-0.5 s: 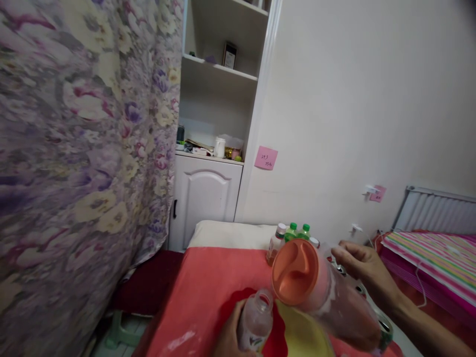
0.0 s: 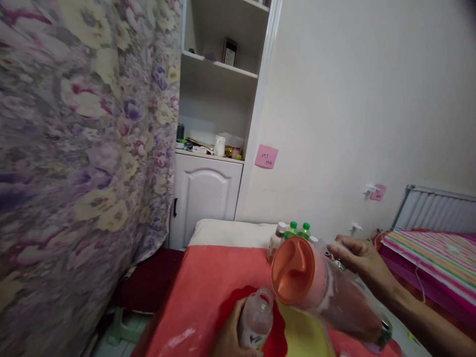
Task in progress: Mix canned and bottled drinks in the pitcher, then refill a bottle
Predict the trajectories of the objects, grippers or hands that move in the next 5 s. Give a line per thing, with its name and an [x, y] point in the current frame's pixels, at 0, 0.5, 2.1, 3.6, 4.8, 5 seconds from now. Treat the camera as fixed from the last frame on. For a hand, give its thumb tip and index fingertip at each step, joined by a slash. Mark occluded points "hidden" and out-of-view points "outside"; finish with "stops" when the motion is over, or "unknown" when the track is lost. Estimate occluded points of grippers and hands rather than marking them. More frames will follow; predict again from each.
right hand: [327, 244]/[345, 264] [323, 243]/[339, 259] [319, 241]/[338, 255] stops

